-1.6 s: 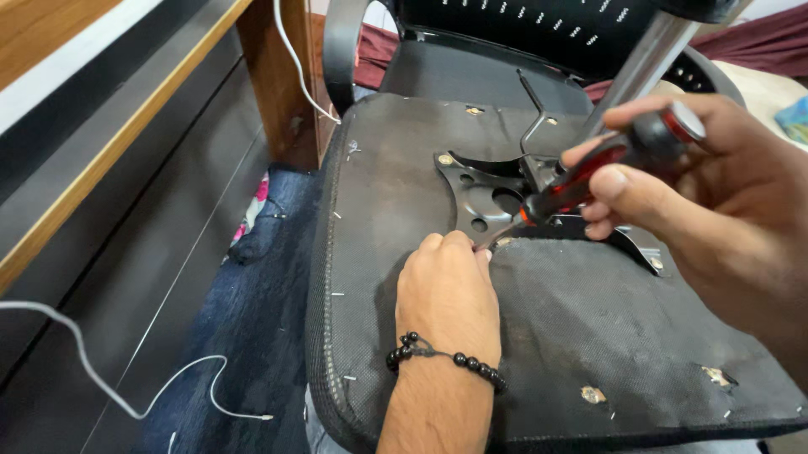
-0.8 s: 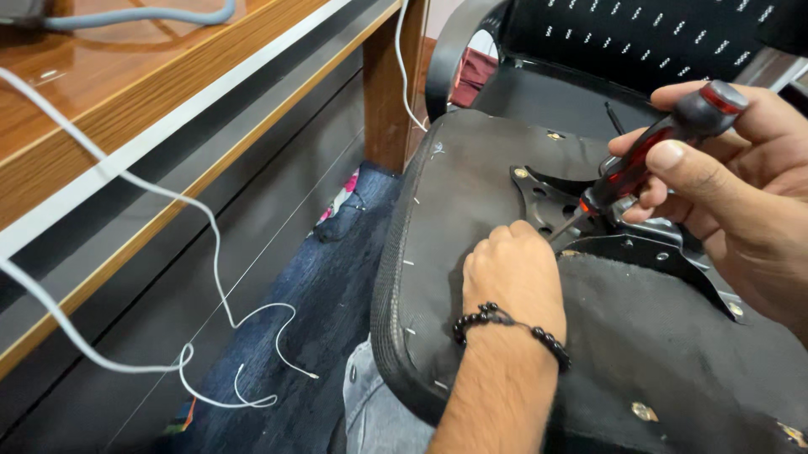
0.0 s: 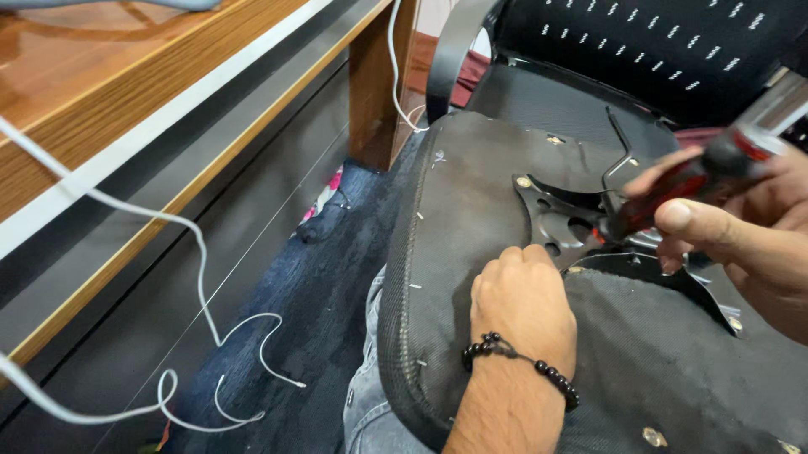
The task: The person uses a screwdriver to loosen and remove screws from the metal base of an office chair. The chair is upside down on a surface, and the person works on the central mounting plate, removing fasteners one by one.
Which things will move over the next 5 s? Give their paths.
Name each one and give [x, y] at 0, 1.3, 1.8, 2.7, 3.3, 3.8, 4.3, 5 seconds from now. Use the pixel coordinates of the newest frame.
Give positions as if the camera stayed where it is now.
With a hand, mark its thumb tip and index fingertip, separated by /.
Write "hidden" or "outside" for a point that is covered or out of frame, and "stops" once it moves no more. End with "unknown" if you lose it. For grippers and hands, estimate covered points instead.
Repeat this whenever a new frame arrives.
red and black screwdriver: [667, 192] [641, 182] [647, 187] [629, 186] [628, 187] [658, 198] [651, 196] [643, 184]
left hand: [542, 279]/[538, 273] [579, 268]/[533, 250] [575, 273]/[558, 256] [583, 316]/[539, 262] [614, 342]/[597, 320] [569, 284]/[523, 248] [542, 294]/[544, 269] [563, 273]/[542, 274]
right hand: [660, 208]/[646, 189] [738, 98]/[674, 116] [749, 92]/[687, 136] [708, 122]/[654, 109] [715, 138]/[648, 119] [784, 97]/[693, 159] [711, 86]/[664, 162] [723, 91]/[667, 113]

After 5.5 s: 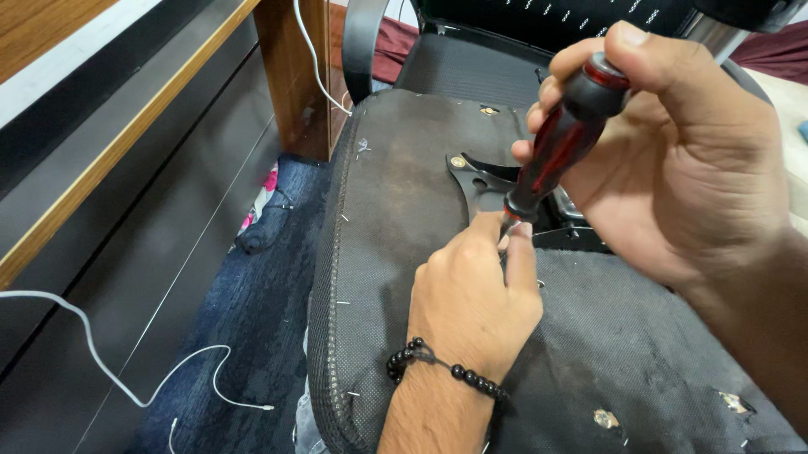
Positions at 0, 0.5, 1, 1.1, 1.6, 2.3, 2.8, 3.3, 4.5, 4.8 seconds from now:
red and black screwdriver: [555, 149] [600, 196] [620, 192] [621, 190] [574, 156] [559, 165] [563, 155] [566, 153] [590, 167] [596, 173]
left hand: [522, 230]/[510, 231] [549, 248]/[529, 253] [552, 245]/[541, 238] [551, 251]/[533, 250] [535, 218]/[518, 218] [527, 222]/[503, 238] [527, 225]/[501, 251] [528, 226]/[502, 245] [528, 237]/[510, 246] [526, 241]/[504, 249]
right hand: [623, 33]/[567, 69] [737, 45]/[668, 175] [710, 26]/[693, 183] [710, 25]/[677, 185] [657, 45]/[602, 99] [627, 110]/[619, 48] [584, 146]/[625, 39] [602, 152]/[636, 60] [624, 151]/[686, 77] [605, 151]/[690, 76]

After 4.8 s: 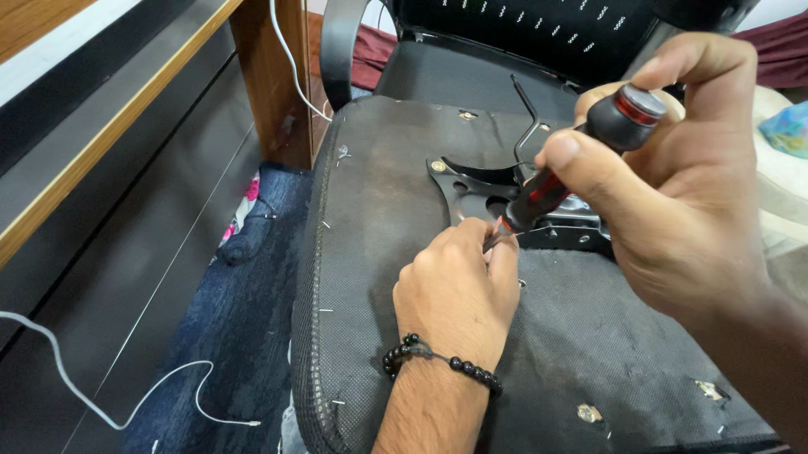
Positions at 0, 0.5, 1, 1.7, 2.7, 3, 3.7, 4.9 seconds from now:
red and black screwdriver: [563, 172] [577, 175] [559, 160] [549, 155] [568, 178] [553, 171] [550, 160] [572, 172]
left hand: [505, 241]/[485, 249] [519, 237]/[502, 239] [509, 228]/[498, 236] [504, 224]/[497, 230] [512, 234]/[500, 230] [508, 232]/[497, 227] [503, 230]/[497, 230] [513, 234]/[502, 232]
right hand: [569, 151]/[642, 79] [574, 129]/[646, 88] [570, 139]/[583, 73] [560, 140]/[568, 71] [553, 139]/[579, 166] [567, 160]/[536, 115] [590, 169]/[548, 112] [575, 135]/[578, 147]

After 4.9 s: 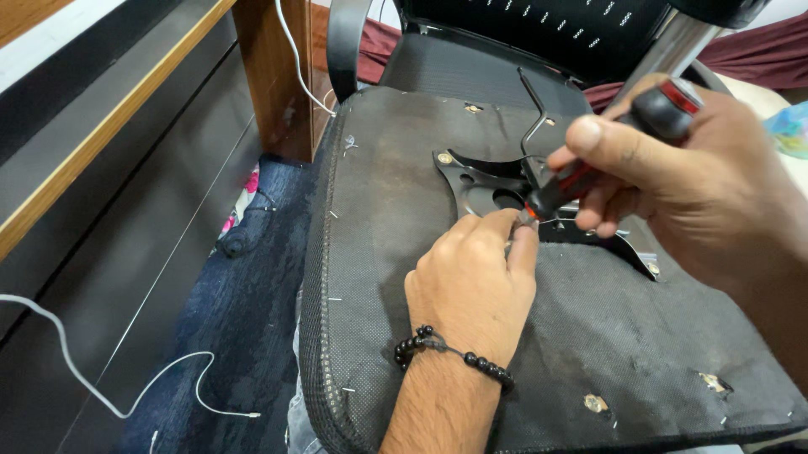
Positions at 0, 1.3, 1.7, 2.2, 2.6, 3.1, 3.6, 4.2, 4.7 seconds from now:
red and black screwdriver: [591, 166] [564, 150] [567, 144] [571, 144] [574, 141] [573, 143] [579, 154] [577, 167] [573, 154]
left hand: [529, 228]/[516, 226] [516, 230]/[512, 207] [515, 228]/[506, 226] [520, 219]/[509, 220] [520, 219]/[508, 223] [520, 217]/[511, 223] [524, 223]/[509, 233] stops
right hand: [597, 128]/[597, 142] [619, 123]/[565, 93] [638, 100]/[610, 60] [655, 73]/[629, 53] [672, 79]/[650, 45] [609, 121]/[637, 50] [599, 140]/[670, 62] [594, 160]/[671, 89] [618, 154]/[667, 83]

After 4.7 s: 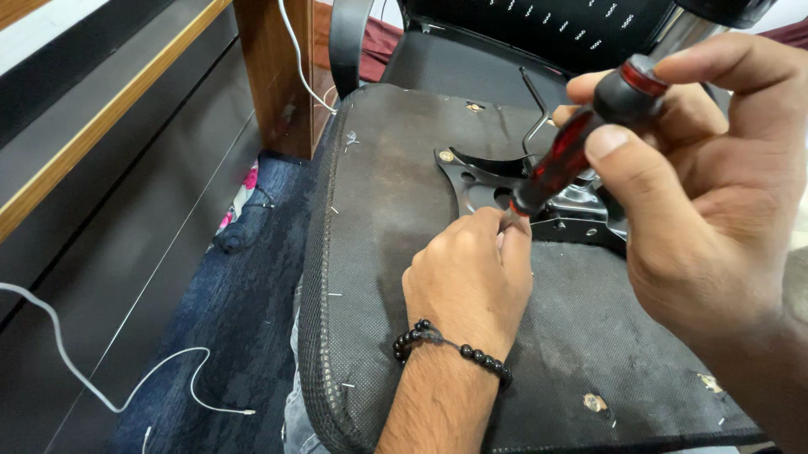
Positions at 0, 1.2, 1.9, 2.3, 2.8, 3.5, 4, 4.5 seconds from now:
red and black screwdriver: [571, 151] [568, 145] [579, 160] [580, 162] [585, 169] [590, 162] [592, 149] [587, 149]
left hand: [520, 225]/[506, 236] [522, 215]/[501, 231] [524, 226]/[504, 239] [522, 226]/[506, 241] [525, 227]/[504, 246] [525, 223]/[505, 245] [535, 221]/[519, 219] [534, 219]/[513, 229]
right hand: [616, 152]/[664, 81] [611, 129]/[665, 68] [602, 135]/[677, 79] [656, 129]/[679, 87] [691, 136]/[687, 98] [688, 107]/[667, 104] [706, 65]/[611, 89] [692, 75]/[625, 128]

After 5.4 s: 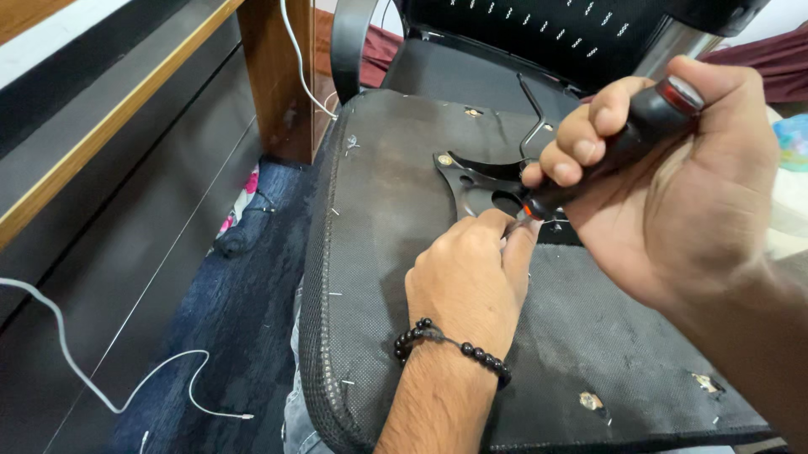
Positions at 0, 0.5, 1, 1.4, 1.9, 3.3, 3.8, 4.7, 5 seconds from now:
red and black screwdriver: [603, 156] [570, 151] [562, 142] [587, 152] [589, 163] [584, 167] stops
left hand: [531, 224]/[511, 238] [524, 214]/[508, 222] stops
right hand: [702, 62]/[626, 145] [634, 74]/[585, 92] [595, 125]/[558, 92] [580, 113]/[563, 112] [553, 133]/[569, 144] [568, 162]/[561, 133] [561, 174]/[559, 171] [593, 151]/[568, 118] [577, 167]/[569, 160]

